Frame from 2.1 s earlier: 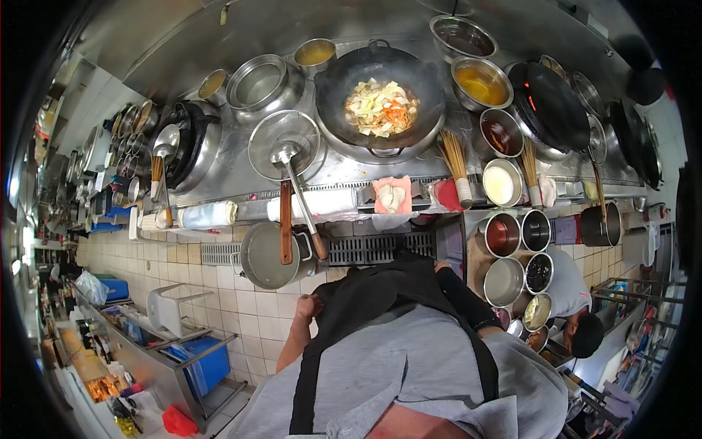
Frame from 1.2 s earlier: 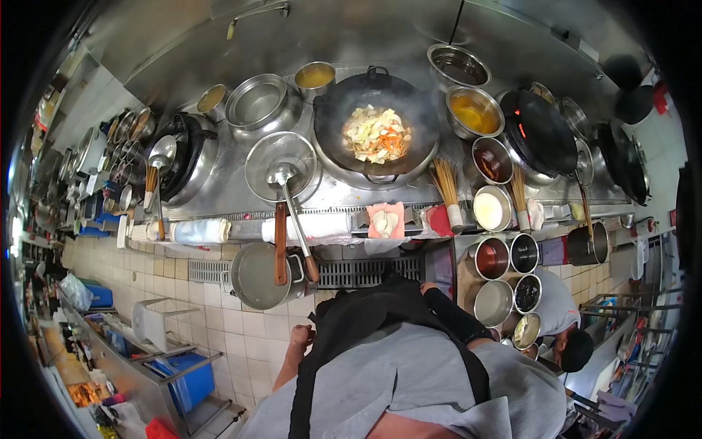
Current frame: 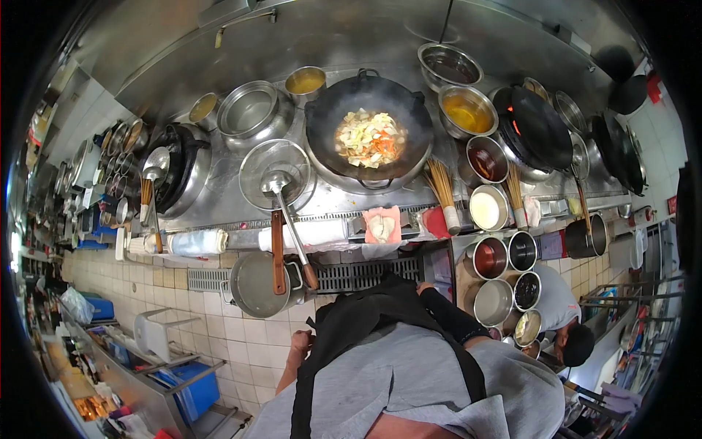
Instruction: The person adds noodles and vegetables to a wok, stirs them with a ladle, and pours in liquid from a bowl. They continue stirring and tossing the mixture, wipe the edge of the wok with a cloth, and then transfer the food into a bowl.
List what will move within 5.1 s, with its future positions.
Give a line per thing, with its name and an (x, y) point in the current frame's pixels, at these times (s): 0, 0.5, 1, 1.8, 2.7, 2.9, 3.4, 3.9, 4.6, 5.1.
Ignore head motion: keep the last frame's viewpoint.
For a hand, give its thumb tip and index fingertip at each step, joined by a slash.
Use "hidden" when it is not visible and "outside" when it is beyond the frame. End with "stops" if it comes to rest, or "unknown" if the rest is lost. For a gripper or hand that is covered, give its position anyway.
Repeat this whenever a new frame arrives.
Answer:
white wiping cloth: (378, 252) (378, 252) (378, 252) (383, 261) (388, 261) (394, 257) (386, 262) stops
left hand: (312, 331)/(313, 333) (311, 330)/(311, 333) (307, 334)/(306, 335) (309, 355)/(306, 359) (308, 339)/(307, 339) stops
right hand: (413, 291)/(414, 289) (412, 290)/(414, 289) (410, 271)/(409, 274) (388, 265)/(394, 264) (401, 276)/(403, 271) (410, 266)/(415, 263) (389, 282)/(392, 277) (395, 283)/(402, 268) (398, 279)/(403, 276) (400, 280)/(401, 273)

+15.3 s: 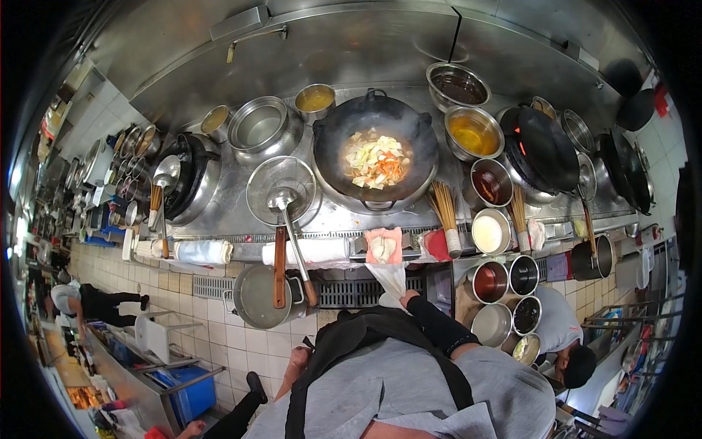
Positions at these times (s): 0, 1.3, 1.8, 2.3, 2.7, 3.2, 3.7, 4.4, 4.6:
left hand: (309, 352)/(312, 352) (310, 352)/(313, 352) (312, 352)/(310, 354) (311, 350)/(312, 352) (310, 352)/(312, 351) (311, 352)/(312, 351) (311, 351)/(312, 351) (349, 318)/(346, 323) (372, 293)/(377, 297)
right hand: (400, 298)/(405, 297) (399, 298)/(406, 297) (401, 299)/(405, 297) (401, 299)/(405, 297) (399, 299)/(405, 297) (400, 299)/(405, 298) (400, 299)/(405, 298) (390, 292)/(395, 293) (374, 288)/(370, 294)

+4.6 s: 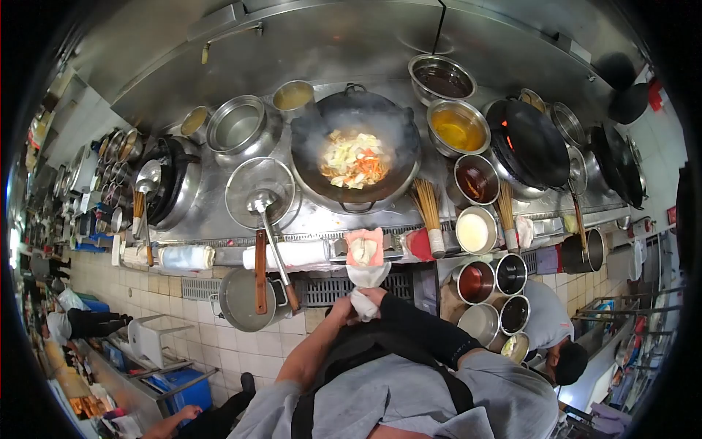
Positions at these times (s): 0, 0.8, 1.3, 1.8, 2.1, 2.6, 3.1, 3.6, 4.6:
steel ladle with wooden grip: (272, 241) (272, 241) (272, 241) (272, 241) (272, 241) (272, 241) (255, 225) (226, 161) (239, 234)
white wiping cloth: (365, 290) (367, 281) (368, 281) (365, 277) (369, 282) (363, 271) stops
left hand: (355, 295)/(360, 298) (371, 288)/(374, 290) (366, 280)/(363, 285) (371, 280)/(378, 284) (364, 287)/(365, 292) (274, 313)/(287, 313) (271, 264)/(271, 265) (233, 178)/(234, 181) (231, 263)/(236, 266)
right hand: (356, 290)/(353, 295) (371, 301)/(367, 299) (378, 289)/(374, 287) (368, 284)/(373, 281) (365, 312)/(364, 305) (387, 298)/(384, 298) (400, 300)/(398, 303) (401, 312)/(398, 313) (393, 299)/(390, 302)

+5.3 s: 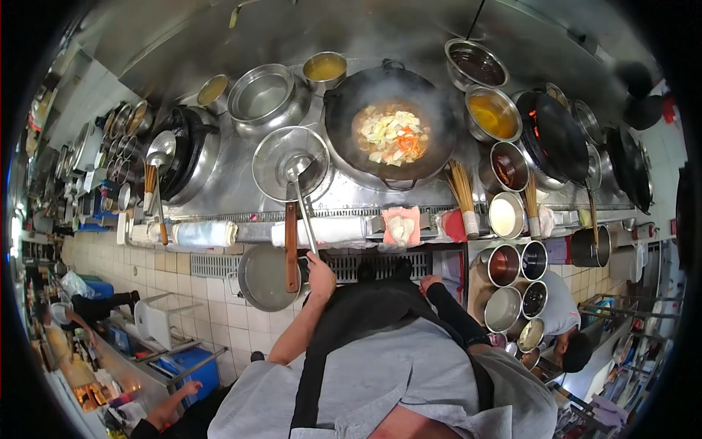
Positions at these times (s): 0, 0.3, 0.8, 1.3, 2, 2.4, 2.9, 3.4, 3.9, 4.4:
steel ladle with wooden grip: (304, 214) (305, 212) (305, 214) (270, 165) (256, 123) (259, 183) (284, 200) (306, 213) stops
left hand: (326, 270)/(308, 253) (324, 265)/(309, 253) (323, 264)/(313, 258) (290, 212)/(287, 212) (255, 130)/(255, 134) (257, 213)/(258, 217) (303, 247)/(293, 237) (329, 263)/(313, 251) stops
right hand: (421, 281)/(418, 283) (419, 279)/(418, 283) (419, 280)/(418, 284) (423, 284)/(421, 289) (428, 299)/(428, 301) (428, 283)/(427, 287) (422, 277)/(419, 278) (424, 283)/(422, 286) (418, 280)/(419, 283) (417, 281)/(417, 284)

